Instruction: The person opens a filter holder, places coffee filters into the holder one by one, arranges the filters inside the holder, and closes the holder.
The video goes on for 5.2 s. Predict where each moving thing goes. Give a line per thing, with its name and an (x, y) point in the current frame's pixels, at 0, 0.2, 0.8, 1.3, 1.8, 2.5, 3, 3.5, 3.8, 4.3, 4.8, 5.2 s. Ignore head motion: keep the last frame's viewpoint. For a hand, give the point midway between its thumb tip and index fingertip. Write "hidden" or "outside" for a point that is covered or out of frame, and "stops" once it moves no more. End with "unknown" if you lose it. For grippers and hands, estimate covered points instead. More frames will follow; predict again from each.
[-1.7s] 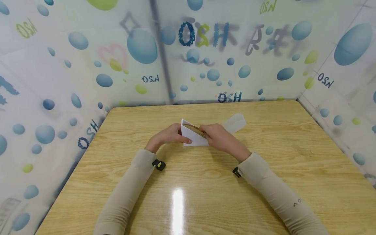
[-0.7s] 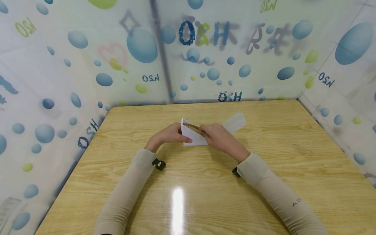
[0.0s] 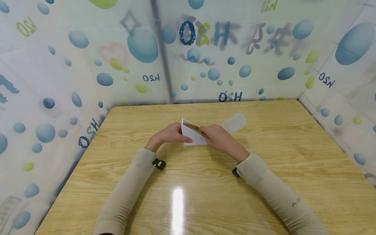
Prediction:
right hand: (198, 135) (198, 135) (198, 136) (196, 138) (195, 137) (195, 136) (196, 133) (203, 125) (208, 120) (216, 114) (226, 109) (230, 109)

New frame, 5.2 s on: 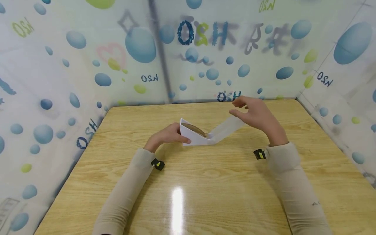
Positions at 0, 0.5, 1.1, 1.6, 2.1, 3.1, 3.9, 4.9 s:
right hand: (228, 108) (228, 121) (230, 122) (232, 122) (231, 122) (226, 117) (219, 115) (218, 116)

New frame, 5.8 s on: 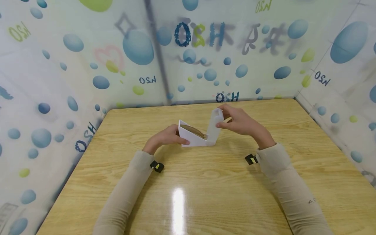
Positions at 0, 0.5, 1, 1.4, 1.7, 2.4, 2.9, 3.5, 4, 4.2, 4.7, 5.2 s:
right hand: (213, 119) (212, 120) (210, 122) (208, 124) (207, 125) (206, 127) (205, 128) (204, 128) (203, 128) (203, 129) stops

